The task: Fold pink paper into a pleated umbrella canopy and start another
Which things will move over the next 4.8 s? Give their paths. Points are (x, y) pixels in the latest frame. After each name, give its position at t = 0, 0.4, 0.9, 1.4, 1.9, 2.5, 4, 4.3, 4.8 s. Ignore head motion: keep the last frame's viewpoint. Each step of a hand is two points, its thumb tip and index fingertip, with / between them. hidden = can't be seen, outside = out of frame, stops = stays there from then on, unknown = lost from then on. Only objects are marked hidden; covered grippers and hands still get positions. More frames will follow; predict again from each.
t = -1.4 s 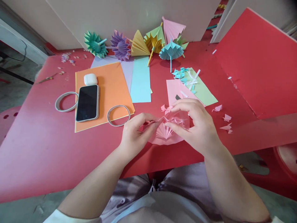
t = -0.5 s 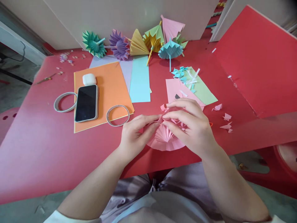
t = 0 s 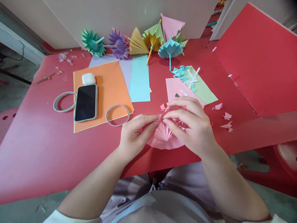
left hand: (156, 124)/(162, 118) (156, 124)/(163, 118) (155, 123)/(162, 117) (156, 123)/(163, 117) (156, 123)/(163, 117) (156, 124)/(163, 117) (149, 120)/(151, 110) (157, 123)/(158, 109) (151, 124)/(158, 117)

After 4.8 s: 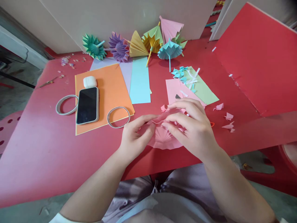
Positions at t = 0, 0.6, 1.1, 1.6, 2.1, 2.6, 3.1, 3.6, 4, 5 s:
pink pleated paper canopy: (165, 130) (165, 133) (165, 133) (166, 133) (166, 133) (167, 138) (167, 136) (166, 132) (167, 129) (171, 134)
left hand: (152, 125)/(158, 118) (154, 125)/(161, 120) (155, 124)/(161, 120) (156, 125)/(162, 121) (157, 127)/(162, 121) (158, 129)/(165, 117) (158, 129)/(168, 118) (160, 127)/(163, 126) (158, 126)/(161, 123) (153, 129)/(165, 125)
right hand: (168, 121)/(166, 123) (169, 120)/(168, 122) (169, 119)/(170, 122) (170, 118)/(170, 121) (169, 119)/(170, 121) (168, 119)/(169, 122) (169, 119)/(170, 122) (168, 122)/(169, 124) (170, 123)/(170, 123) (183, 116)/(180, 120)

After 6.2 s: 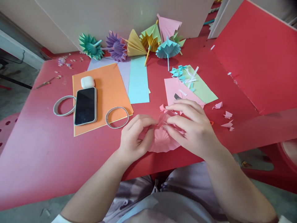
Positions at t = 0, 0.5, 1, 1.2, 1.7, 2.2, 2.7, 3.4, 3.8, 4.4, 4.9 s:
left hand: (150, 128)/(159, 124) (151, 127)/(159, 117) (152, 128)/(160, 120) (153, 128)/(162, 121) (159, 126)/(160, 121) (160, 128)/(159, 128) (158, 128)/(164, 119) (158, 127)/(164, 123) (160, 125)/(157, 130) (150, 123)/(153, 123) (154, 125)/(157, 121)
right hand: (169, 125)/(168, 126) (169, 122)/(170, 125) (170, 121)/(170, 124) (170, 120)/(170, 124) (168, 121)/(167, 123) (169, 119)/(167, 122) (169, 119)/(167, 122) (168, 119)/(167, 121) (165, 121)/(166, 123) (173, 123)/(169, 124) (174, 122)/(171, 126)

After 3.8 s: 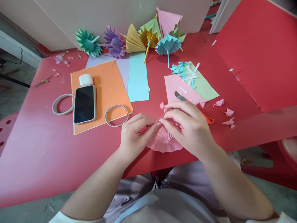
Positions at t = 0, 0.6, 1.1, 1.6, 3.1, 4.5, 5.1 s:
thin white tape backing strip: hidden hidden (167, 122) (193, 100) (159, 112) stops
left hand: (160, 123)/(157, 128) (150, 121)/(153, 121) (154, 123)/(157, 119) (153, 122)/(155, 115) (156, 127)/(162, 115) (156, 127)/(159, 121) (158, 123)/(157, 124)
right hand: (165, 119)/(166, 120) (173, 120)/(170, 121) (174, 120)/(171, 124) (195, 100)/(190, 103) (170, 116)/(170, 119) (168, 115)/(170, 120) (166, 117)/(169, 121)

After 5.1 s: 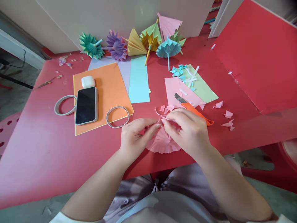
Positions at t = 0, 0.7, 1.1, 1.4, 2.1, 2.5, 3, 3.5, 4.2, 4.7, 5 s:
pink pleated paper canopy: (164, 134) (165, 133) (166, 132) (164, 125) (165, 121) (169, 119) (166, 120) (169, 119) (165, 124) stops
left hand: (158, 124)/(158, 125) (158, 124)/(158, 125) (158, 125)/(155, 127) (148, 121)/(147, 122) (148, 118)/(146, 120) (150, 118)/(145, 105) (148, 116)/(143, 103) (145, 115)/(145, 109) (146, 114)/(148, 119) (147, 113)/(148, 118) (149, 115)/(148, 120)
right hand: (167, 118)/(169, 123) (167, 119)/(167, 122) (166, 123)/(166, 119) (177, 124)/(178, 107) (177, 113)/(183, 115) (179, 107)/(187, 112) (176, 110)/(183, 114) (177, 109)/(184, 113) (178, 107)/(181, 116) (178, 106)/(181, 115) (175, 109)/(179, 117)

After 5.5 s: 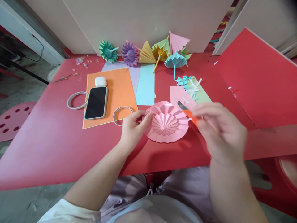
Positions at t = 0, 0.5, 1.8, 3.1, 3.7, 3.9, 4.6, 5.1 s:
pink pleated paper canopy: (166, 122) (168, 121) (173, 139) (168, 134) stops
left hand: (151, 115)/(151, 118) (149, 120)/(154, 118) (162, 141)/(170, 139) (160, 136)/(166, 137) (158, 135)/(166, 135) stops
right hand: (196, 125)/(188, 124) (204, 145)/(194, 147) (183, 137)/(173, 141) (178, 134)/(170, 136) (178, 134)/(170, 136) (179, 135)/(171, 137) (180, 133)/(173, 136) (177, 131)/(176, 139)

